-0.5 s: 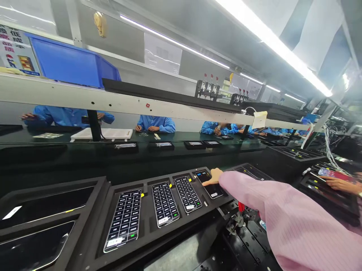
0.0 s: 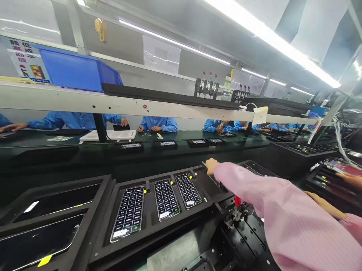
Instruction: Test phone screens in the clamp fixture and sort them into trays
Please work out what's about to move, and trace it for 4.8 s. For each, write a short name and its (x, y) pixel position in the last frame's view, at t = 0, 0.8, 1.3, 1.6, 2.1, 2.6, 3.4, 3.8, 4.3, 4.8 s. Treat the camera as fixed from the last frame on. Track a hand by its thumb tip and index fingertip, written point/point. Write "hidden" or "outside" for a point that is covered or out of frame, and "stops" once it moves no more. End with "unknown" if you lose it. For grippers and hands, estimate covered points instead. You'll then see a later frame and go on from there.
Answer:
smartphone with yellow tab: (214, 175) outside outside outside outside outside outside outside stops
red-handled toggle clamp: (238, 201) (238, 201) (238, 201) (238, 201) (238, 201) (237, 196) (235, 228) stops
right hand: (204, 170)/(206, 168) outside outside outside outside (244, 207)/(236, 190) (250, 252)/(240, 235) outside outside outside

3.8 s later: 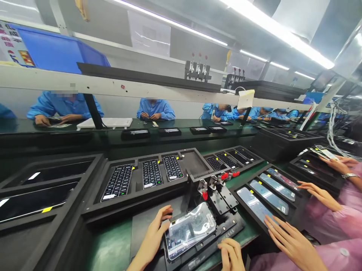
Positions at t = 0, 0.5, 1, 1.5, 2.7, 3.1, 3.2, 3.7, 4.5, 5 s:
red-handled toggle clamp: (205, 196) (205, 196) (205, 196) (205, 196) (205, 196) (205, 196) (205, 196) (206, 196) (205, 195) (207, 172)
left hand: (168, 222)/(171, 208) (167, 225)/(171, 208) (168, 221)/(171, 208) (168, 221)/(171, 208) (169, 220)/(171, 209) (169, 219)/(171, 208) (169, 219)/(171, 208) (173, 226)/(173, 209) (165, 269)/(167, 221) outside/(171, 220)

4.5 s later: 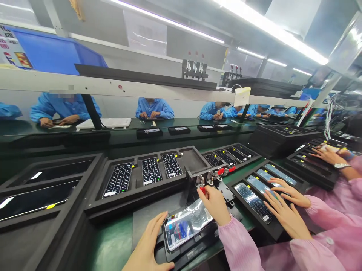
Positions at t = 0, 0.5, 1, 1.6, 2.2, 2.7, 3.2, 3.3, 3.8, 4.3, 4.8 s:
smartphone with yellow tab: (188, 224) (188, 225) (196, 221) (193, 221) (193, 221) (193, 221) (193, 221) (193, 221) (193, 221) (193, 221) (205, 216)
red-handled toggle clamp: (203, 190) (204, 167) stops
red-handled toggle clamp: (221, 172) (221, 172) (221, 172) (214, 186) (214, 186) (214, 186) (214, 185) (214, 186) (214, 185) (214, 186) (221, 171)
left hand: (165, 259)/(166, 214) (170, 261)/(170, 213) (186, 254)/(183, 208) (184, 254)/(183, 211) (184, 250)/(181, 209) (183, 250)/(180, 209) unknown
right hand: (199, 190)/(207, 198) (219, 176)/(220, 179) (220, 177)/(218, 168) (219, 194)/(216, 187) (215, 187)/(215, 194) (215, 187)/(214, 194) (218, 188)/(219, 191) (216, 188)/(217, 192) (213, 187)/(214, 193) (214, 187)/(213, 193) (235, 169)/(234, 160)

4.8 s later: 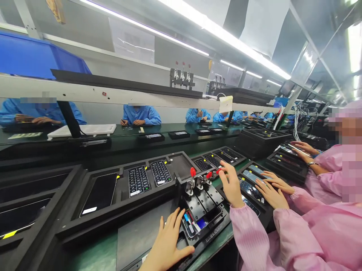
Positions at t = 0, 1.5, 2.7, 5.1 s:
smartphone with yellow tab: (196, 223) (196, 222) (196, 222) (145, 260)
right hand: (222, 172)/(221, 164) (212, 190)/(210, 192) (213, 190)/(209, 192) (174, 236)/(159, 221)

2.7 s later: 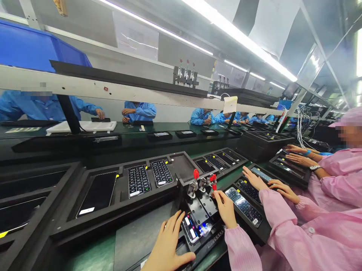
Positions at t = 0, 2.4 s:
smartphone with yellow tab: (198, 227) (144, 266)
right hand: (216, 193)/(212, 195) (175, 240)/(159, 224)

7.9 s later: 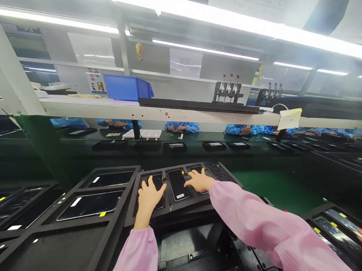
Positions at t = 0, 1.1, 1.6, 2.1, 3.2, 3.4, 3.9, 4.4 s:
smartphone with yellow tab: (157, 190) (157, 190) (157, 190) (157, 190) (157, 186) (154, 187) (153, 189) (144, 169)
left hand: (163, 183)/(150, 177) (157, 182)/(148, 176) (194, 204)/(195, 197) (194, 204)/(194, 200) (160, 184)/(151, 177) (157, 183)/(147, 178) (164, 182)/(151, 174) (156, 173)/(131, 164)
right hand: (198, 186)/(184, 187) (235, 173)/(221, 171) (225, 185)/(216, 183) (205, 185)/(197, 183) (235, 176)/(231, 185) (237, 181)/(233, 189) (248, 175)/(240, 179) (295, 190)/(272, 189)

